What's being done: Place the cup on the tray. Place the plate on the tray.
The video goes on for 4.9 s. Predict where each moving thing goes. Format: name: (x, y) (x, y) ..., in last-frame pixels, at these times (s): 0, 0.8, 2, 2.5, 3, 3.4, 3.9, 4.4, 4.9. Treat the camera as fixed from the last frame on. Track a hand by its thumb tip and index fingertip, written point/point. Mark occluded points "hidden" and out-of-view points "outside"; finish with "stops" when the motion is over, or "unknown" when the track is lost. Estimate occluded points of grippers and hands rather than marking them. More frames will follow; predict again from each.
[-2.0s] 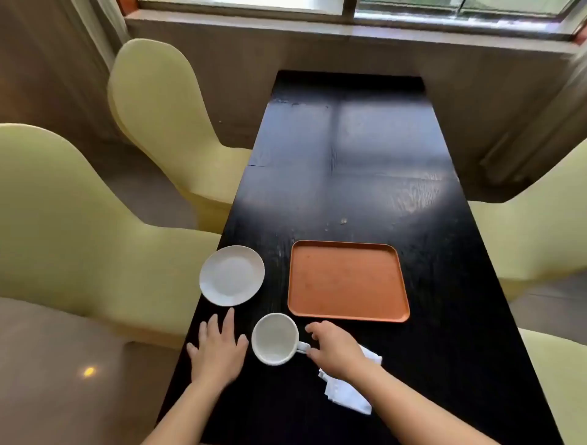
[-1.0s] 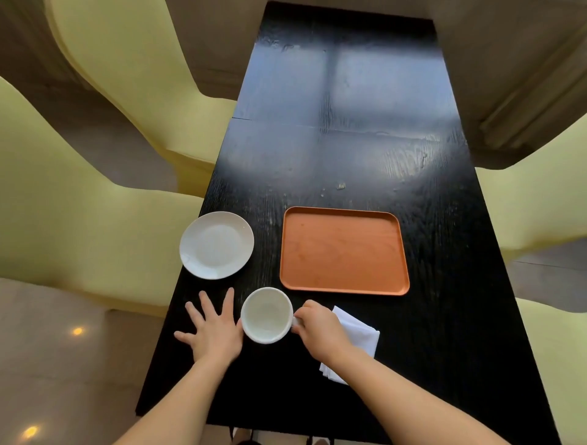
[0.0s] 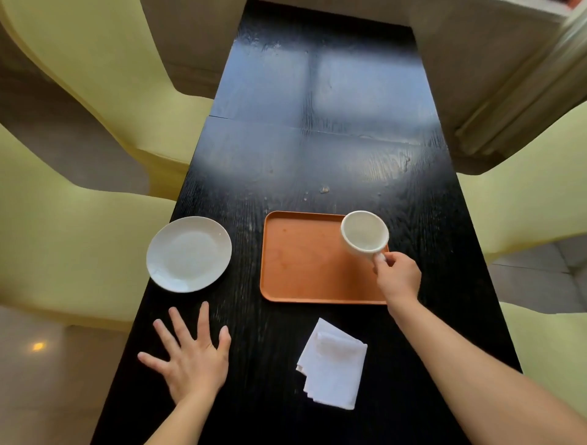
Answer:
white cup with handle: (364, 234) (375, 230) stops
small white plate: (189, 254) (189, 254) (189, 254) (188, 253) (259, 233) (286, 235) stops
left hand: (223, 329)/(199, 305) (222, 330)/(199, 307) (222, 331)/(200, 307) (223, 332)/(201, 307) (223, 332)/(202, 308) (223, 332)/(202, 308) (223, 331)/(201, 307) (223, 329)/(202, 304) (303, 366)/(311, 347)
right hand: (379, 254)/(374, 263) (382, 248)/(380, 255) (236, 258)/(242, 265) (228, 266)/(223, 265) (291, 254)/(287, 255) (312, 259)/(309, 258) (311, 254)/(318, 257) (325, 271)/(325, 269) (345, 356)/(345, 332)

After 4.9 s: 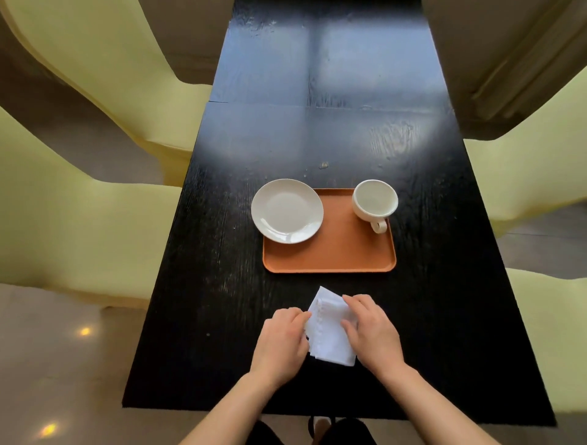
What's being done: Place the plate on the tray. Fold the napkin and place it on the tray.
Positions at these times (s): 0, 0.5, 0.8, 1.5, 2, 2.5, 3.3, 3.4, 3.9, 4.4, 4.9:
white cloth napkin: (330, 328) (335, 322) (335, 321) (331, 319) (343, 316) (342, 316) (338, 316) (341, 313) (355, 256) (350, 246) (350, 247)
left hand: (303, 329)/(311, 312) (295, 331)/(312, 321) (311, 321)/(317, 330) (317, 333)/(309, 299) (339, 336)/(333, 294) (335, 328)/(324, 292) (325, 313)/(320, 303) (328, 310)/(323, 301) (338, 257)/(329, 242) (337, 254)/(331, 236) (294, 271)/(288, 258)
right hand: (344, 320)/(344, 298) (352, 303)/(352, 307) (346, 299)/(347, 304) (332, 298)/(334, 288) (348, 338)/(359, 298) (354, 328)/(360, 297) (352, 320)/(355, 320) (355, 318)/(360, 316) (369, 257)/(377, 252) (370, 250)/(377, 241) (388, 230)/(395, 228)

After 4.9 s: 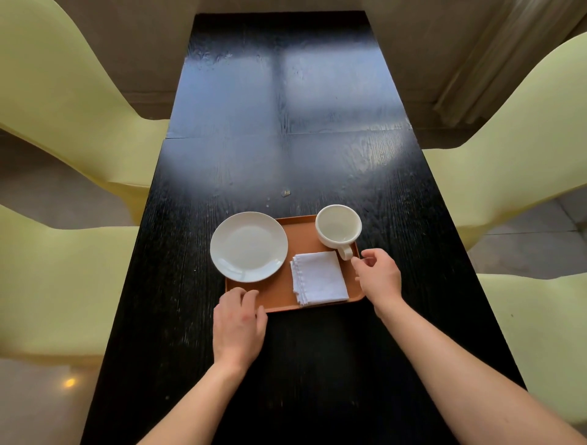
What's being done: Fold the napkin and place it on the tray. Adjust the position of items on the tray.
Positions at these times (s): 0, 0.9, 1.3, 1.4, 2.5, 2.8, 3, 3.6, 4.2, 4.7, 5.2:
left hand: (259, 313)/(253, 299) (252, 304)/(238, 287) (252, 304)/(237, 286) (252, 304)/(237, 286) (255, 307)/(238, 291) (255, 308)/(238, 288) (255, 310)/(241, 296) (254, 309)/(241, 300) stops
right hand: (355, 256)/(362, 252) (337, 237)/(338, 252) (344, 237)/(344, 253) (345, 237)/(345, 254) (349, 234)/(351, 243) (347, 236)/(351, 244) (345, 237)/(349, 243) (329, 268)/(341, 265) (334, 274)/(343, 261) (313, 281)/(317, 258) (304, 285)/(307, 261)

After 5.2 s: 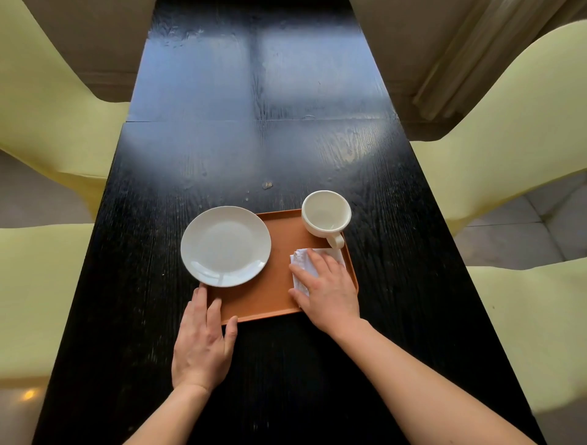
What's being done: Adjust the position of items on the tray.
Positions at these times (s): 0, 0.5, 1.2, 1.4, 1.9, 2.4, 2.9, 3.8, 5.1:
small white plate: (226, 246) (226, 246) (226, 246) (226, 246) (226, 246) (225, 246) (241, 246) (240, 253) (241, 252)
right hand: (289, 288)/(292, 261) (295, 299)/(302, 267) (316, 317)/(323, 293) (313, 320)/(321, 292) (293, 302)/(292, 284) (263, 244)/(271, 247) (283, 244)/(282, 238) (286, 250)/(285, 249) (281, 248)/(284, 251)

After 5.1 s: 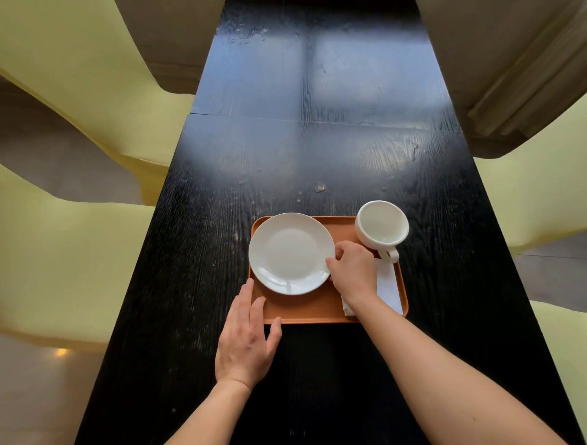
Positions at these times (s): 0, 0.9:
left hand: (276, 320)/(261, 304) (281, 321)/(258, 293)
right hand: (332, 254)/(334, 258) (406, 298)/(410, 285)

